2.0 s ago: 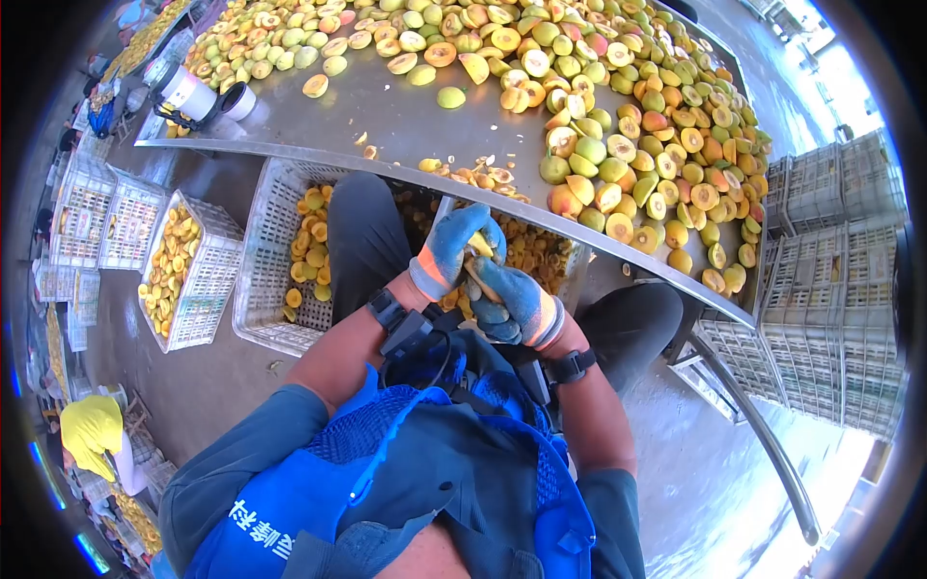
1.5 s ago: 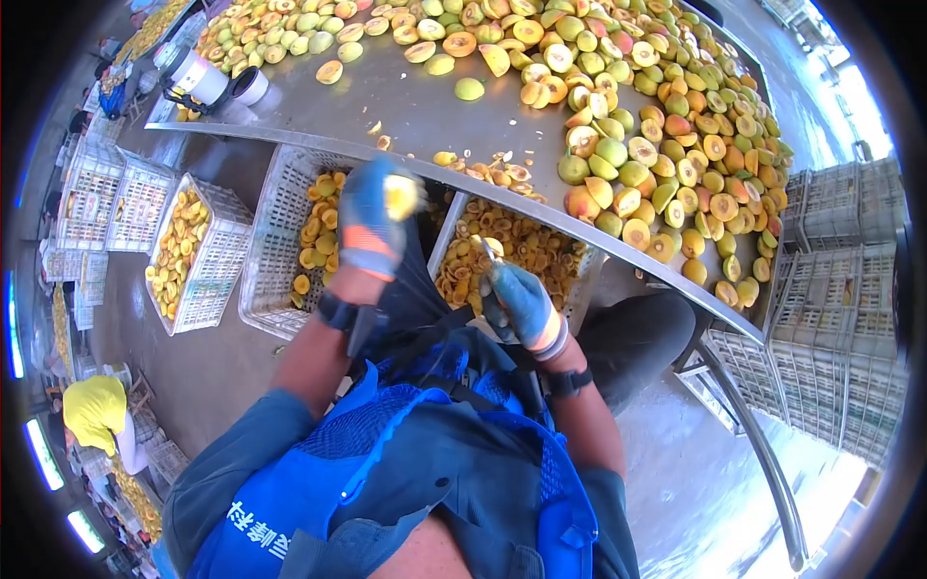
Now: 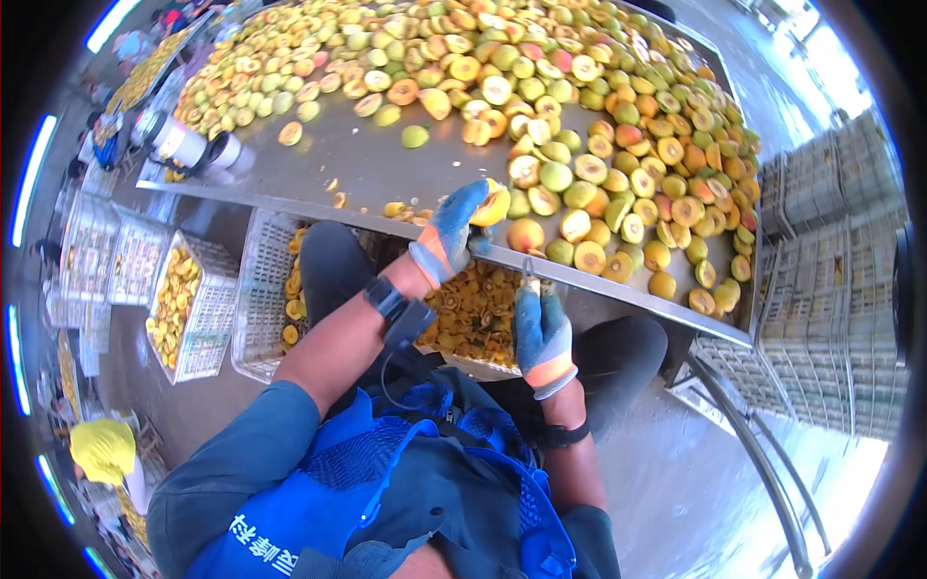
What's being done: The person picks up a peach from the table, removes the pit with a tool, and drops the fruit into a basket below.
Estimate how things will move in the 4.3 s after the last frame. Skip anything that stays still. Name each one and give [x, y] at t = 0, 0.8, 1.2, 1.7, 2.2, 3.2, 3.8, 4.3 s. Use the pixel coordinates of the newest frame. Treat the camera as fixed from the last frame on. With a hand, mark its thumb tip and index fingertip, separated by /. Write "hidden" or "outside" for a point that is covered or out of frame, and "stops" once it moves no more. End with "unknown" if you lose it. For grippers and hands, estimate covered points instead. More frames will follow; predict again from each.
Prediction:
pitting tool: [529, 278] [455, 276] [456, 282] [449, 289] [438, 316] [487, 319] [487, 271] [462, 278]
orange-yellow peach half: [491, 204] [427, 266] [435, 272] [440, 274] [442, 299] hidden hidden hidden
red-blushed peach half: [526, 234] [526, 234] [526, 234] [526, 234] [526, 234] [531, 234] [453, 236] [445, 265]
left hand: [480, 186]/[497, 195] [422, 256]/[436, 240] [437, 266]/[447, 258] [425, 248]/[453, 261] [431, 249]/[457, 289] [540, 242]/[526, 213] [416, 210]/[461, 205] [444, 266]/[444, 242]
right hand: [521, 297]/[517, 297] [447, 290]/[449, 283] [449, 295]/[466, 273] [444, 300]/[446, 304] [449, 318]/[443, 350] [485, 333]/[494, 334] [480, 304]/[482, 287] [453, 292]/[459, 293]

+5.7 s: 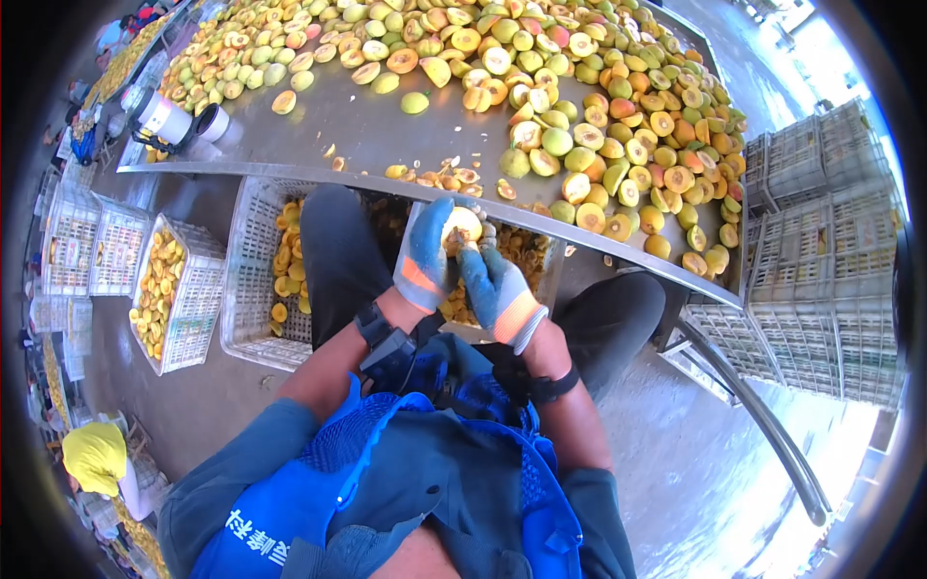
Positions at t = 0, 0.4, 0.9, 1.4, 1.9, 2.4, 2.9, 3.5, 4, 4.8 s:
pitting tool: [465, 243] [466, 245] [466, 248] [469, 283] [473, 286] [465, 290] [465, 277] [510, 278] [488, 214] [476, 231]
red-blushed peach half: [462, 227] [464, 227] [471, 231] [468, 248] [473, 255] [464, 256] [255, 203] hidden hidden hidden
green peach half: [514, 164] [514, 164] [514, 164] [514, 164] [514, 164] [514, 164] [514, 164] [518, 160] [468, 203] [468, 214]
left hand: [471, 232]/[469, 215] [459, 216]/[461, 207] [459, 204]/[477, 214] [457, 219]/[477, 234] [460, 226]/[480, 246] [451, 217]/[478, 243] [267, 193]/[253, 182] [527, 169]/[523, 146] [441, 182]/[474, 175] [461, 210]/[471, 200]
right hand: [464, 261]/[463, 247] [462, 258]/[454, 262] [467, 257]/[460, 276] [472, 265]/[464, 296] [476, 269]/[468, 303] [469, 275]/[463, 305] [461, 281]/[473, 295] [507, 290]/[508, 296] [485, 231]/[486, 236] [468, 241]/[474, 242]

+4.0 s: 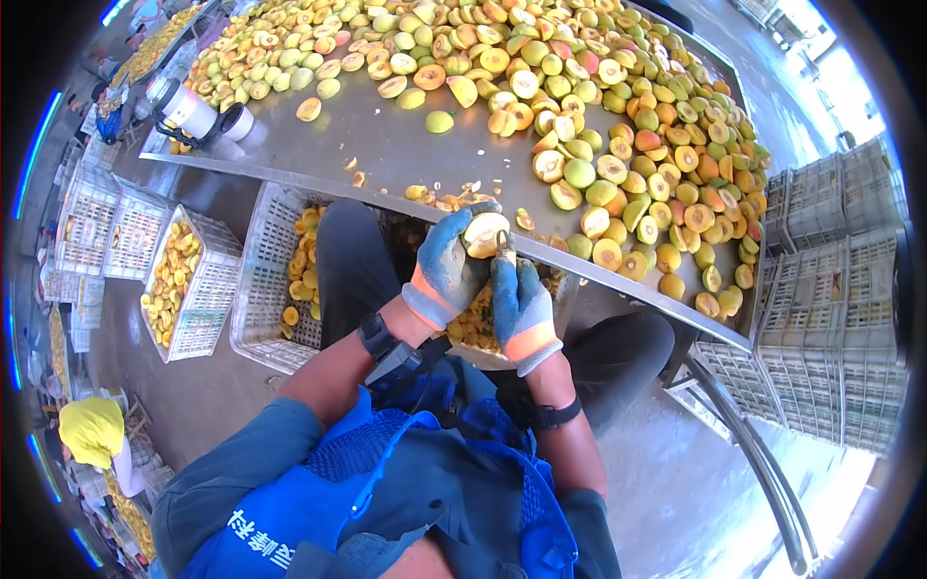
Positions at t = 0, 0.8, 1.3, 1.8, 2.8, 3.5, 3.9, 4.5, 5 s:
pitting tool: [504, 248] [490, 264] [488, 266] [482, 269] [474, 273] [470, 287] [472, 291] [467, 304] [474, 326]
green peach half: [485, 234] [483, 247] [480, 253] [474, 256] [467, 261] [469, 272] [471, 273] [473, 285] [473, 294]
left hand: [459, 213]/[493, 208] [477, 244]/[487, 233] [458, 239]/[483, 231] [459, 246]/[478, 238] [454, 258]/[474, 248] [460, 241]/[477, 258] [455, 247]/[475, 262] [462, 251]/[481, 272] [464, 262]/[483, 288]
right hand: [500, 266]/[500, 269] [481, 275]/[487, 274] [478, 281]/[483, 282] [474, 282]/[469, 286] [468, 288]/[462, 287] [465, 296]/[457, 311] [465, 297]/[457, 312] [468, 302]/[463, 334] [477, 311]/[470, 340]

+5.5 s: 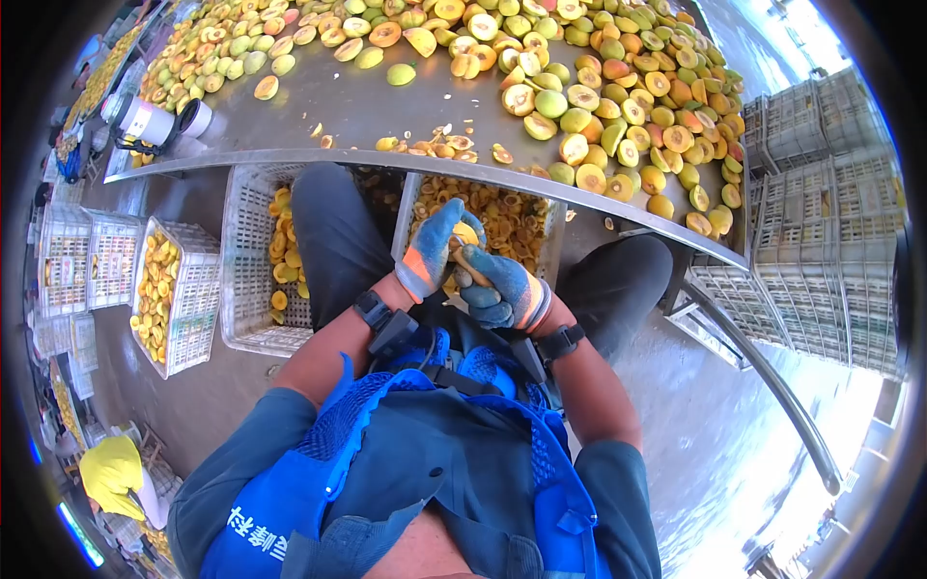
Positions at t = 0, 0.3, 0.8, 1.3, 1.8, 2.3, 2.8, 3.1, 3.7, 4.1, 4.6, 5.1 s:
pitting tool: [468, 265] [462, 266] [447, 256] [463, 233] [485, 249] [532, 220] [482, 177] [469, 198] [467, 207] [475, 227] [463, 220] [467, 250]
green peach half: [465, 234] [456, 233] [437, 219] [246, 176] hidden hidden hidden hidden hidden hidden hidden hidden
pale peach half: [517, 98] [517, 98] [517, 98] [517, 98] [517, 98] [527, 92] [467, 171] [456, 195] [458, 194] [453, 202] [457, 206] [458, 219]
left hand: [451, 202]/[474, 229] [445, 200]/[469, 226] [414, 182]/[444, 202] [251, 167]/[243, 158] [514, 132]/[514, 111] [529, 85]/[535, 76] [478, 166]/[480, 150] [460, 190]/[465, 180] [432, 153]/[463, 174] [430, 158]/[468, 183] [435, 166]/[463, 190] [443, 178]/[471, 211]
right hand: [471, 247]/[468, 280] [467, 247]/[461, 278] [453, 241]/[444, 277] [459, 249]/[463, 260] [486, 260]/[494, 267] [527, 231]/[523, 236] [484, 195]/[488, 200] [467, 214]/[478, 221] [462, 218]/[463, 218] [481, 210]/[468, 249] [460, 230]/[451, 251] [469, 232]/[465, 268]

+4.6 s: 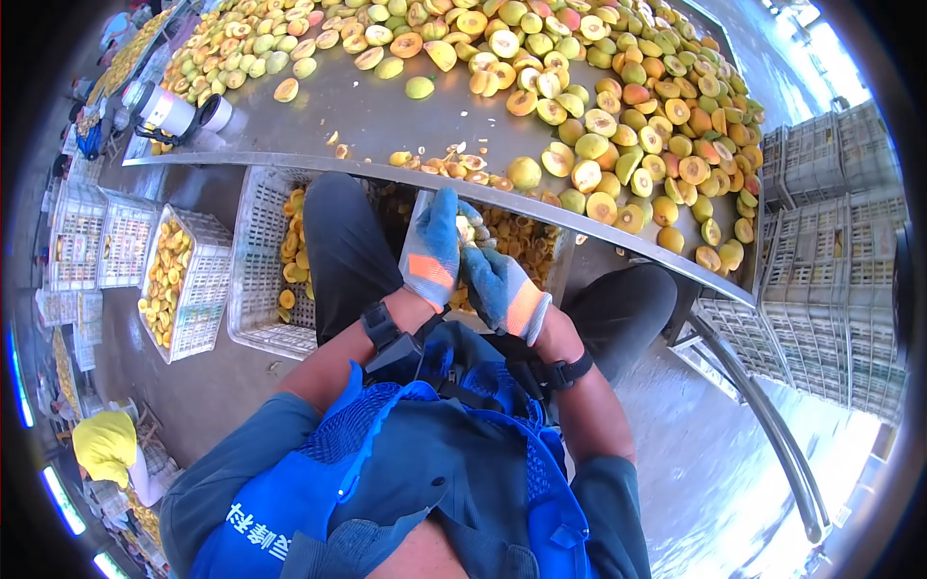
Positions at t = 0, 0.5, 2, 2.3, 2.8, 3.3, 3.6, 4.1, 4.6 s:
pitting tool: [468, 245] [468, 277] [529, 243] [499, 210] [484, 227] [473, 233] [468, 238] [464, 238] [463, 246]
yellow-green peach half: [524, 172] [524, 172] [505, 146] [476, 184] [460, 215] [452, 221] [449, 223] [454, 222] [458, 229]
left hand: [443, 189]/[469, 215] [450, 202]/[475, 237] [499, 151]/[511, 139] [452, 168]/[487, 155] [444, 203]/[468, 187] [441, 199]/[456, 196] [442, 197]/[455, 200] [446, 195]/[461, 204] [442, 194]/[464, 215]
right hand: [463, 255]/[454, 274] [471, 260]/[464, 295] [520, 262]/[514, 264] [497, 227]/[495, 237] [477, 241]/[478, 251] [468, 242]/[459, 257] [464, 249]/[468, 251] [458, 252]/[459, 258] [458, 258]/[457, 272]

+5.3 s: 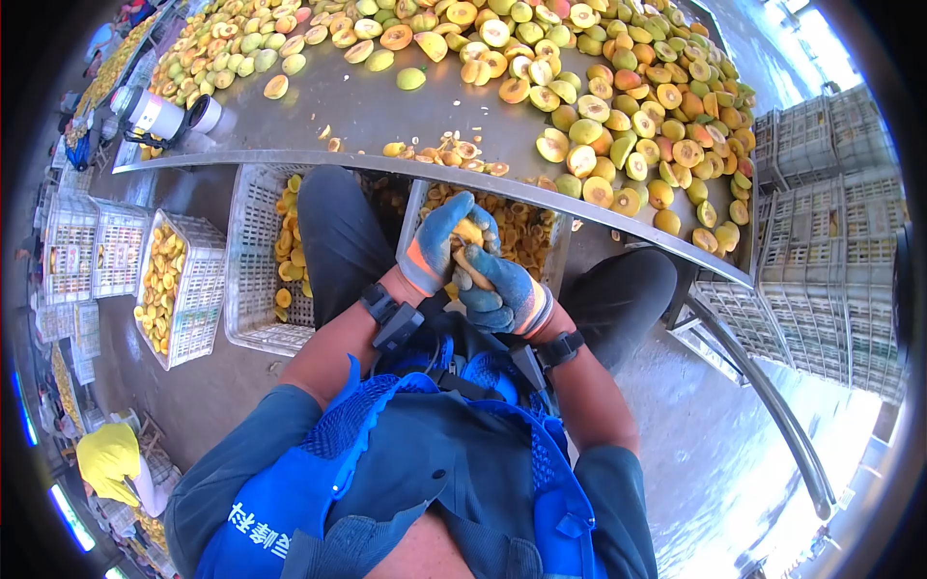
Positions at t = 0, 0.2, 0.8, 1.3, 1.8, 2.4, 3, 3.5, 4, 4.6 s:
pitting tool: [469, 268] [467, 267] [482, 270] [547, 208] [503, 199] [478, 214] [481, 256] [465, 266] [506, 261] [510, 189]
yellow-green peach half: [466, 232] [406, 196] hidden hidden hidden hidden hidden hidden hidden hidden
yellow-green peach half: [552, 145] [552, 145] [552, 145] [536, 143] [483, 186] [473, 198] [482, 223] [269, 177] hidden hidden
yellow peach half: [579, 161] [579, 161] [579, 161] [579, 161] [579, 161] [579, 161] [579, 161] [579, 161] [583, 160] [492, 175]
left hand: [457, 196]/[479, 220] [388, 169]/[403, 176] [521, 157]/[519, 134] [539, 146]/[538, 130] [465, 166]/[491, 163] [445, 167]/[480, 179] [472, 181]/[500, 206] [289, 167]/[274, 155] [581, 159]/[571, 139] [483, 164]/[500, 147]
right hand: [475, 248]/[466, 282] [473, 250]/[462, 286] [476, 276]/[489, 279] [541, 223]/[531, 223] [497, 211]/[497, 216] [476, 223]/[468, 242] [490, 239]/[479, 275] [459, 269]/[475, 278] [503, 270]/[507, 272] [506, 201]/[508, 206]

